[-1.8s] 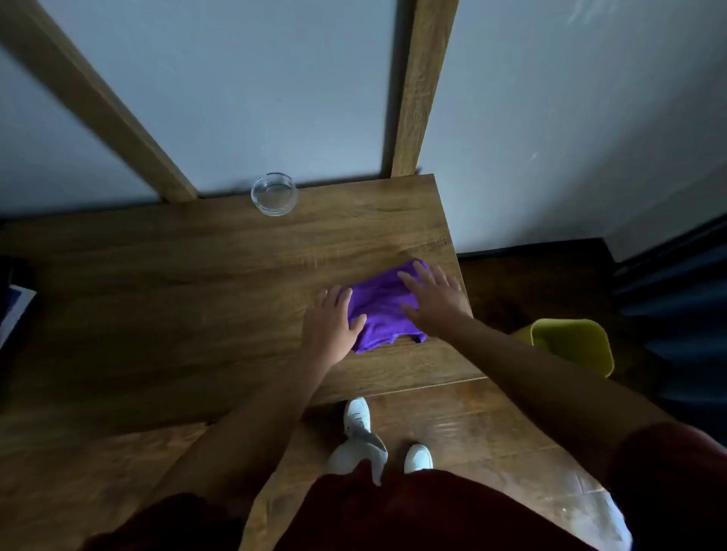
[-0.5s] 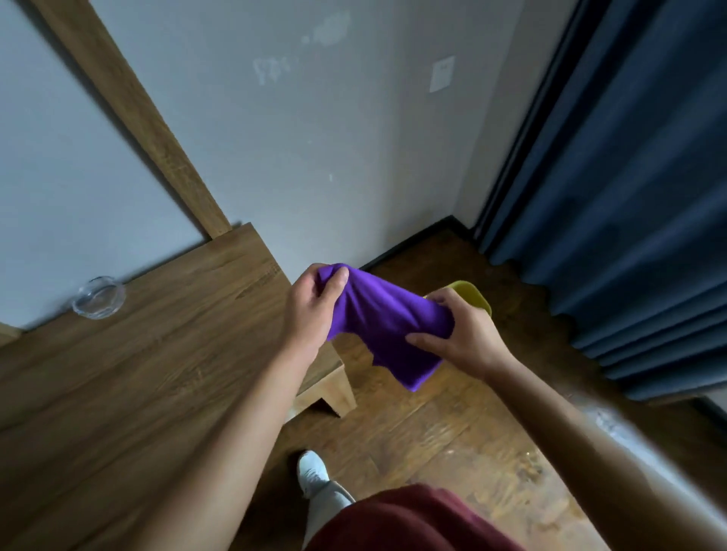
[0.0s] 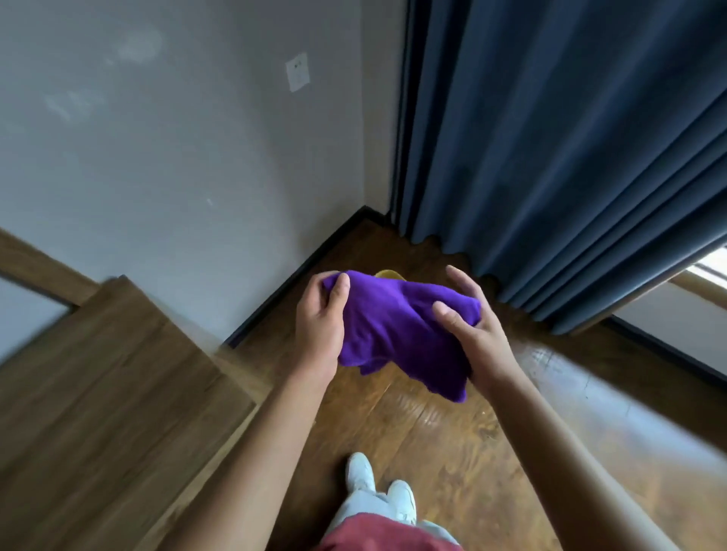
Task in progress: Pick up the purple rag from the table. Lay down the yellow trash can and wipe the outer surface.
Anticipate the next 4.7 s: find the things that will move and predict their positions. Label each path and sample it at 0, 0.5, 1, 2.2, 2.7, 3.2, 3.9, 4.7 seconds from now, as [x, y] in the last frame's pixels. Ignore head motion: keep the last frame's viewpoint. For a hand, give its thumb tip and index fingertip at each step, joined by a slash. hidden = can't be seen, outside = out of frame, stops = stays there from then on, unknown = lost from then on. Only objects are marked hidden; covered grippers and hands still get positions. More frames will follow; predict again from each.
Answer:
purple rag: [400, 327] [402, 308] [417, 319] [449, 356] [409, 307] [410, 312] [447, 346] [410, 328]
yellow trash can: [389, 274] [389, 274] [389, 274] [403, 340] [404, 343] [403, 348] [405, 346] [393, 342]
left hand: [344, 276]/[351, 279] [368, 282]/[367, 277] [391, 308]/[391, 307] [390, 324]/[393, 310] [390, 326]/[389, 316] [390, 330]/[389, 321] [384, 327]/[384, 318] [384, 325]/[384, 317]
right hand: [432, 310]/[443, 272] [427, 300]/[426, 288] [426, 308]/[427, 302] [458, 338]/[454, 340] [409, 304]/[407, 300] [409, 315]/[412, 303] [448, 344]/[453, 339] [403, 347]/[403, 336]

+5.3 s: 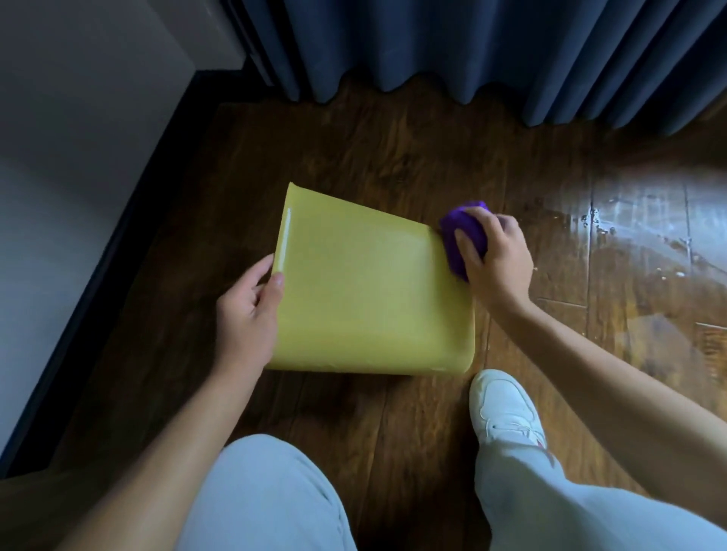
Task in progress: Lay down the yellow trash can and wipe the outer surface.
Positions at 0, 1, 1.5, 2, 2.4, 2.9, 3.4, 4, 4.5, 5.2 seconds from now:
purple rag: [460, 236] [418, 249] [474, 279] [477, 293] [472, 293] [491, 289] [492, 304] [503, 256] [301, 217] [450, 260]
yellow trash can: [366, 290] [346, 276] [357, 259] [371, 251] [367, 249] [376, 269] [372, 273] [374, 287] [376, 309] [358, 282]
left hand: [275, 275]/[270, 253] [264, 262]/[259, 245] [285, 259]/[263, 209] [351, 343]/[352, 276] [331, 314]/[326, 256] [317, 214]/[307, 161] [328, 301]/[327, 234] [289, 258]/[279, 200] [292, 253]/[281, 208] [270, 242]/[257, 196]
right hand: [461, 233]/[471, 211] [406, 312]/[402, 283] [476, 281]/[484, 254] [478, 298]/[485, 275] [477, 295]/[481, 272] [501, 281]/[501, 261] [500, 294]/[501, 274] [517, 246]/[516, 224] [302, 222]/[291, 177] [449, 259]/[451, 233]

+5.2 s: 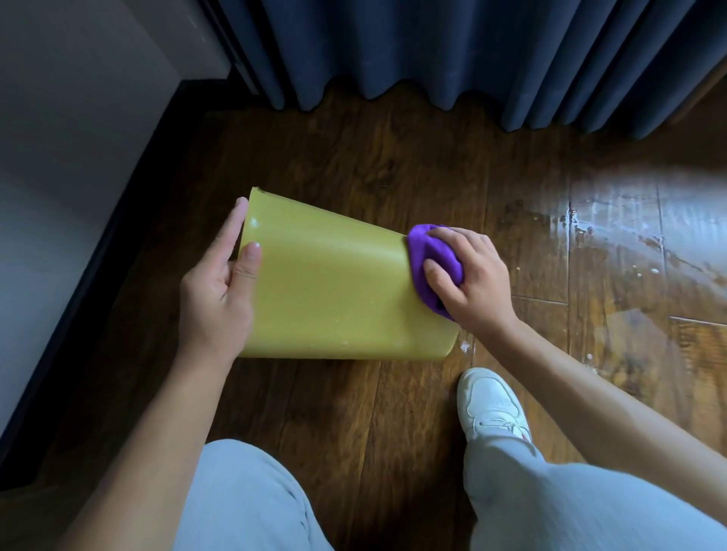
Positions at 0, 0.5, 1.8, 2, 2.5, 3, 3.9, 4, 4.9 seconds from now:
purple rag: [432, 261] [433, 210] [446, 255] [463, 257] [466, 227] [463, 270] [473, 274] [472, 271] [350, 209]
yellow trash can: [341, 284] [337, 286] [327, 267] [343, 241] [344, 251] [345, 251] [323, 266] [321, 273] [331, 299]
left hand: [253, 247]/[240, 203] [243, 251]/[221, 210] [210, 232]/[208, 229] [273, 250]/[243, 197] [266, 242]/[239, 200] [271, 263]/[259, 214] [279, 291]/[275, 248] [269, 271]/[264, 226] [295, 257]/[292, 204]
right hand: [430, 260]/[432, 235] [428, 204]/[439, 178] [441, 244]/[454, 225] [461, 241]/[472, 227] [465, 234]/[477, 200] [464, 250]/[472, 238] [471, 259]/[484, 232] [472, 258]/[485, 230] [365, 182]/[348, 147]

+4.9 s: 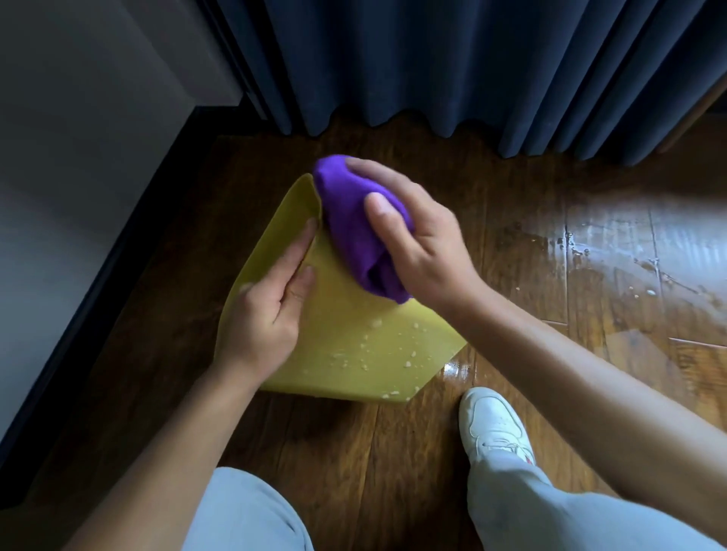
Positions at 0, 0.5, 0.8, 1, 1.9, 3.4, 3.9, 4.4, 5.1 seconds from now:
purple rag: [358, 227] [394, 266] [433, 296] [440, 290] [352, 280] [397, 273] [456, 304] [434, 278] [424, 297]
yellow trash can: [338, 312] [325, 303] [329, 302] [331, 303] [355, 357] [328, 309] [346, 307] [336, 288] [332, 280]
left hand: [305, 272]/[304, 222] [248, 256]/[246, 221] [248, 249]/[241, 212] [272, 260]/[255, 212] [286, 274]/[282, 244] [248, 250]/[245, 227] [279, 309]/[255, 262] [289, 333]/[260, 267] [313, 342]/[299, 277]
right hand: [373, 203]/[357, 171] [395, 270]/[395, 241] [434, 280]/[443, 254] [446, 268]/[452, 248] [341, 297]/[339, 260] [380, 319]/[376, 289] [457, 298]/[465, 274] [436, 268]/[445, 242] [421, 284]/[430, 261]

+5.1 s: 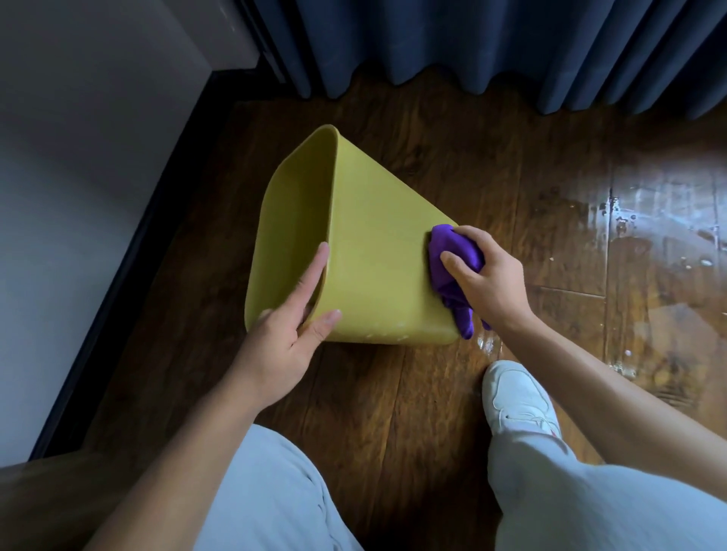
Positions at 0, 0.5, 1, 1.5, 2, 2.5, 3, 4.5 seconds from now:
purple rag: [450, 267] [364, 173] [352, 203] [427, 254] [474, 297] [498, 296] [488, 295] [486, 258]
yellow trash can: [352, 248] [353, 263] [342, 272] [344, 260] [348, 263] [355, 283] [356, 278] [347, 270]
left hand: [333, 311]/[318, 244] [335, 252]/[332, 208] [316, 242]/[307, 199] [271, 226]/[262, 195] [254, 228]/[245, 201] [259, 216]/[243, 189] [278, 283]/[255, 222] [263, 237]/[241, 183]
right hand: [446, 253]/[457, 228] [361, 182]/[356, 140] [349, 237]/[343, 204] [425, 272]/[424, 252] [471, 272]/[483, 254] [504, 267]/[515, 253] [490, 269]/[497, 252] [487, 250]/[497, 220]

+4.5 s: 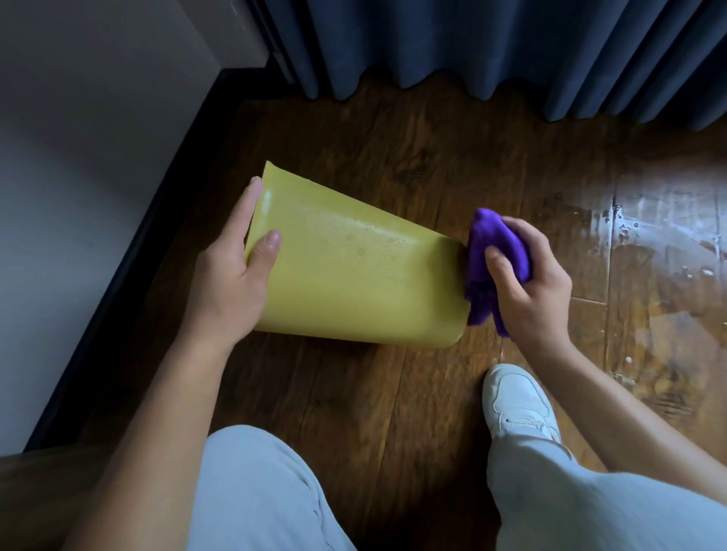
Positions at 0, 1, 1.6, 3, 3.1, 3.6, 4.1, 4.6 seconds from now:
purple rag: [492, 259] [300, 196] [453, 256] [418, 233] [428, 241] [488, 264] [460, 273] [463, 243]
yellow trash can: [354, 267] [347, 294] [350, 263] [334, 256] [336, 255] [344, 263] [374, 279] [363, 280]
left hand: [272, 231]/[253, 177] [284, 247]/[270, 200] [256, 223]/[247, 188] [239, 221]/[234, 191] [239, 221]/[234, 192] [246, 232]/[237, 199] [305, 250]/[306, 200] [325, 242]/[332, 210]
right hand: [493, 252]/[504, 222] [301, 210]/[304, 161] [452, 251]/[457, 232] [412, 263]/[415, 234] [429, 265]/[433, 239] [488, 259]/[497, 229] [453, 256]/[434, 222] [392, 170]/[411, 110]

